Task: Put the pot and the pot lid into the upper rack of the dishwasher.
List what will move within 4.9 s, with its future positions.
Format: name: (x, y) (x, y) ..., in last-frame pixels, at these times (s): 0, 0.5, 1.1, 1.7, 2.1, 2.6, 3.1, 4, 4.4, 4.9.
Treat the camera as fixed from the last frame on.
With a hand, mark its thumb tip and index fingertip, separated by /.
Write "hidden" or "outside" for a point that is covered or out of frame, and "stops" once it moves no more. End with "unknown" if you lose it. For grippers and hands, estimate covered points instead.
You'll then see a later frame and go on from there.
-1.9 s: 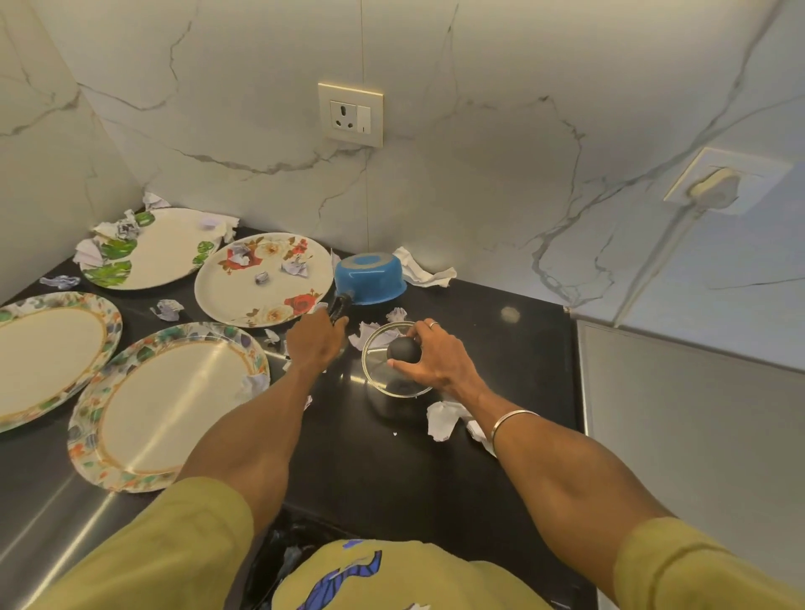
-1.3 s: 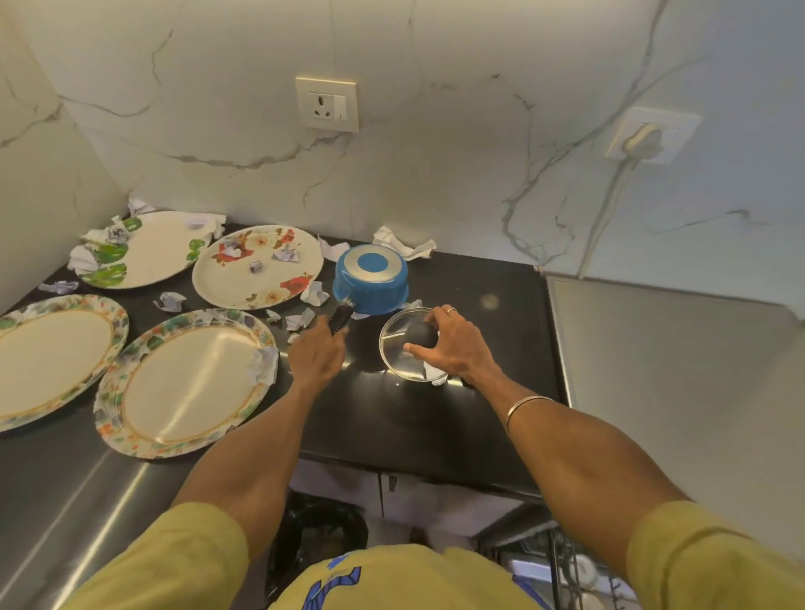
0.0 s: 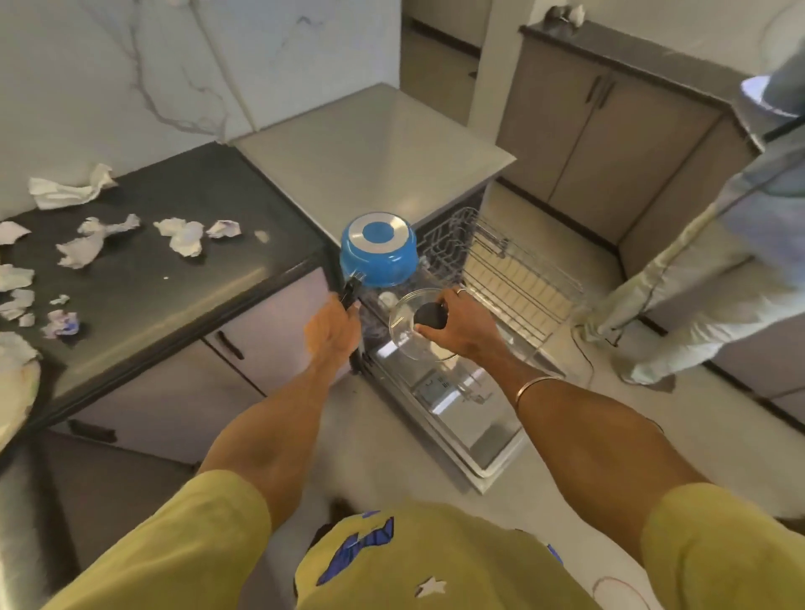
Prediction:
blue saucepan with black handle: (379, 249) (504, 276) (526, 257) (513, 237) (503, 225) (486, 234) (476, 252) (474, 253) (475, 253) (485, 242)
glass pot lid with black knob: (424, 325) (562, 350) (590, 303) (567, 268) (556, 265) (531, 281) (520, 295) (511, 302) (508, 313) (516, 299)
left hand: (353, 302)/(343, 308) (484, 331)/(468, 330) (511, 305)/(497, 307) (503, 280)/(489, 290) (498, 272)/(489, 280) (483, 275)/(475, 282) (481, 297)/(474, 299) (486, 293)/(476, 302) (486, 291)/(473, 298) (485, 294)/(472, 293)
right hand: (416, 328)/(439, 306) (548, 352)/(569, 332) (576, 304)/(592, 289) (558, 272)/(565, 260) (552, 272)/(548, 257) (529, 289)/(523, 276) (520, 304)/(515, 291) (514, 314)/(500, 298) (507, 326)/(495, 311) (524, 308)/(516, 296)

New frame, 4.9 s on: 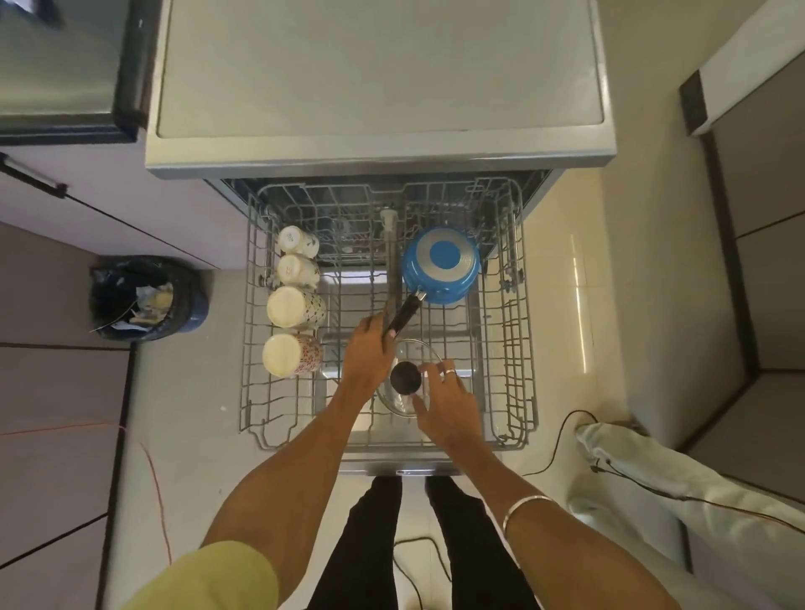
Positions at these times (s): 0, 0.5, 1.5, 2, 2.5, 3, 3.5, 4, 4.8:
blue saucepan with black handle: (440, 265) (431, 83) stops
glass pot lid with black knob: (407, 377) (402, 151) stops
upper dishwasher wire rack: (387, 317) (387, 317) (391, 320) (391, 318) (386, 285) (388, 249) (384, 216) (381, 167) (383, 184)
left hand: (388, 332)/(383, 315) (366, 391)/(364, 370) (355, 455)/(360, 441) (352, 455)/(363, 444) (349, 405)/(358, 396) (347, 349)/(360, 322) (347, 283)/(358, 263) (344, 215)/(344, 192) (366, 263)/(380, 245)
right hand: (410, 395)/(421, 370) (427, 417)/(427, 392) (408, 466)/(406, 450) (415, 454)/(407, 436) (413, 396)/(409, 384) (413, 337)/(411, 315) (415, 274)/(415, 247) (403, 208)/(407, 177) (405, 245)/(397, 223)

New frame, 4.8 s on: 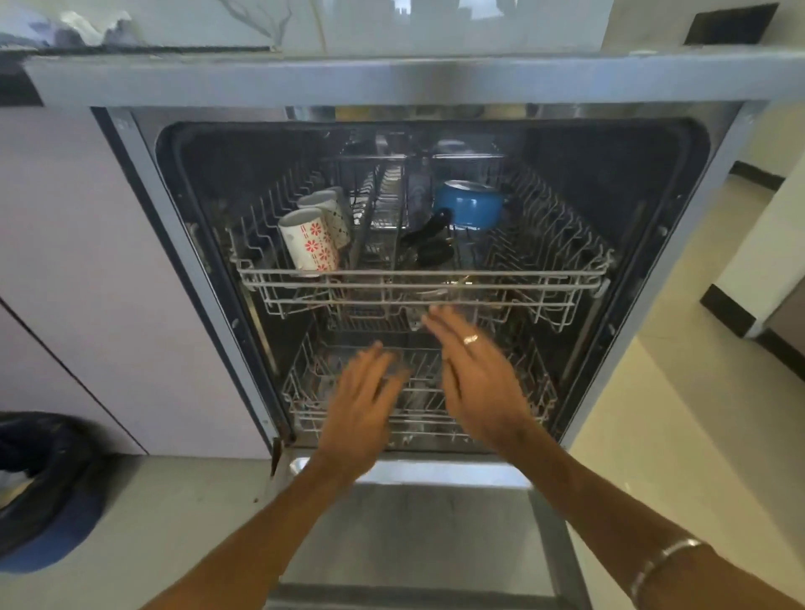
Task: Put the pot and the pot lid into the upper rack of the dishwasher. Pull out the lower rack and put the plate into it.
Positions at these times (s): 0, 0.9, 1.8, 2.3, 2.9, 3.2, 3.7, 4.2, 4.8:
lower dishwasher wire rack: (419, 390) (420, 412) (426, 526) (423, 572) (421, 547) (414, 518) stops
left hand: (374, 398)/(401, 360) (377, 471)/(385, 491) outside outside outside unknown
right hand: (446, 352)/(434, 308) (442, 482)/(433, 447) outside outside outside unknown

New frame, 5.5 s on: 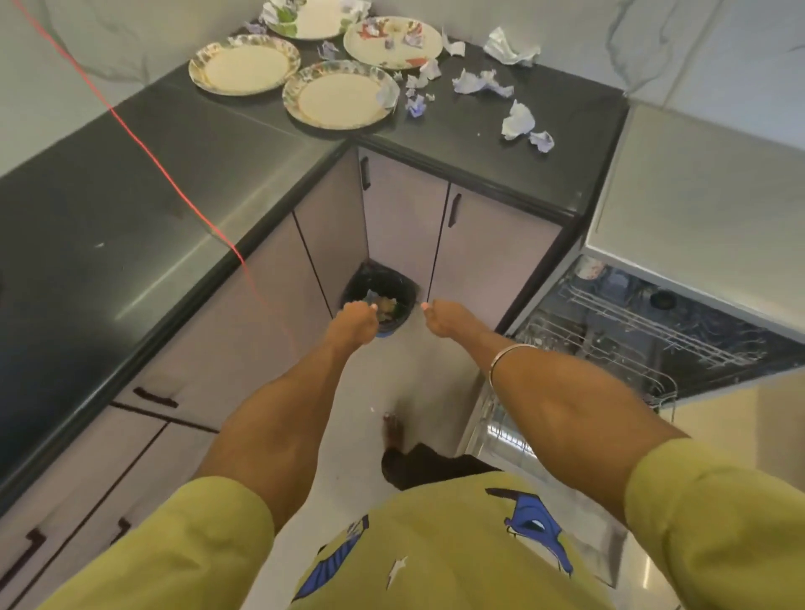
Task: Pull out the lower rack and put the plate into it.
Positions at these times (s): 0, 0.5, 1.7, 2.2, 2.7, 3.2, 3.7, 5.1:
large plate with multicolored rim: (341, 96) (341, 96) (341, 96) (342, 102) (347, 45) (357, 11) outside outside
white plate with red flowers: (392, 41) (392, 41) (392, 41) (393, 39) (397, 14) (417, 13) (431, 12) outside
left hand: (370, 310)/(363, 318) (358, 173)/(357, 187) (304, 80)/(292, 75) (295, 84)/(282, 74) (303, 11)/(297, 12) outside (349, 1)/outside outside
right hand: (425, 306)/(440, 314) (408, 165)/(415, 182) (400, 61)/(402, 64) (407, 57)/(410, 64) (406, 20)/(409, 25) (429, 6)/(441, 6) (446, 4)/(456, 3) outside

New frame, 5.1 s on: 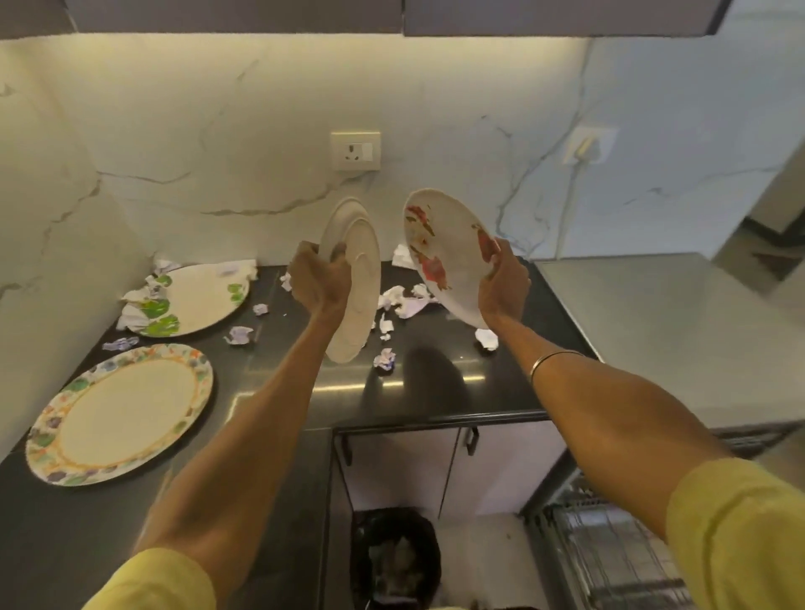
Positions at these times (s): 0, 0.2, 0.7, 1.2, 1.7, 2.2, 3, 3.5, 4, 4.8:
large plate with multicolored rim: (351, 279) (401, 278) (536, 322) (709, 405) (751, 481) (735, 560) (727, 605) (729, 598) outside (679, 553)
white plate with red flowers: (450, 257) (513, 270) (685, 331) outside outside outside outside outside outside (774, 554)
left hand: (341, 240)/(323, 252) (396, 238)/(378, 249) (567, 290)/(544, 297) outside/(768, 384) outside outside outside outside outside (801, 556)/(776, 540)
right hand: (487, 248)/(488, 239) (556, 259)/(557, 245) (747, 335)/(746, 316) outside outside outside outside outside outside outside

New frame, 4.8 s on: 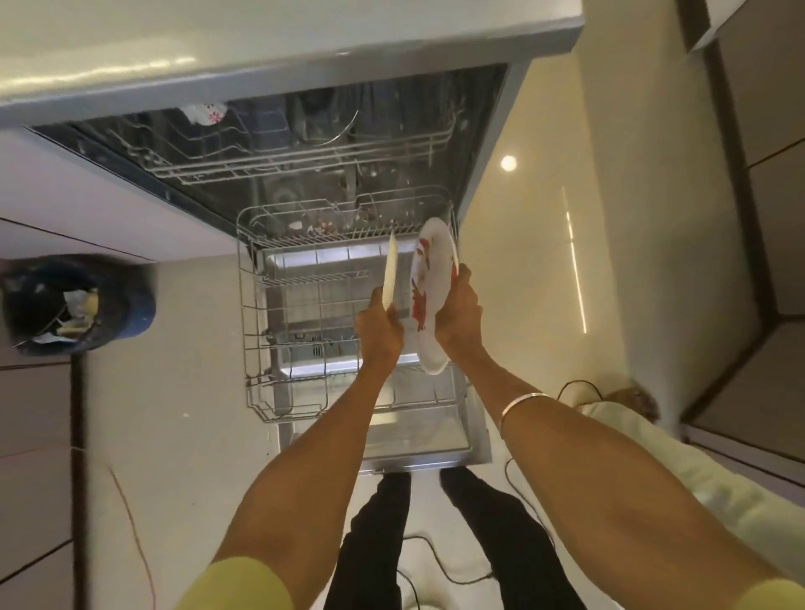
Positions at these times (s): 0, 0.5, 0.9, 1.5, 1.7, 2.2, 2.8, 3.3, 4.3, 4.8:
large plate with multicolored rim: (390, 289) (397, 264) (396, 267) (400, 269) (400, 273) (396, 280) (396, 280) (396, 280) hidden hidden
white plate with red flowers: (433, 296) (422, 290) (420, 274) (421, 286) (422, 286) (421, 291) (421, 291) (421, 291) hidden hidden
left hand: (392, 307)/(381, 288) (404, 256)/(397, 241) (405, 268)/(407, 270) (402, 281)/(392, 267) (402, 289)/(388, 272) (365, 305)/(368, 298) (312, 398)/(321, 419) (141, 494)/(165, 474) outside outside
right hand: (423, 289)/(457, 265) (406, 266)/(430, 248) (411, 238)/(425, 213) (409, 246)/(423, 242) (410, 256)/(434, 249) (425, 254)/(450, 255) (400, 346)/(438, 329) (286, 438)/(332, 382) outside outside

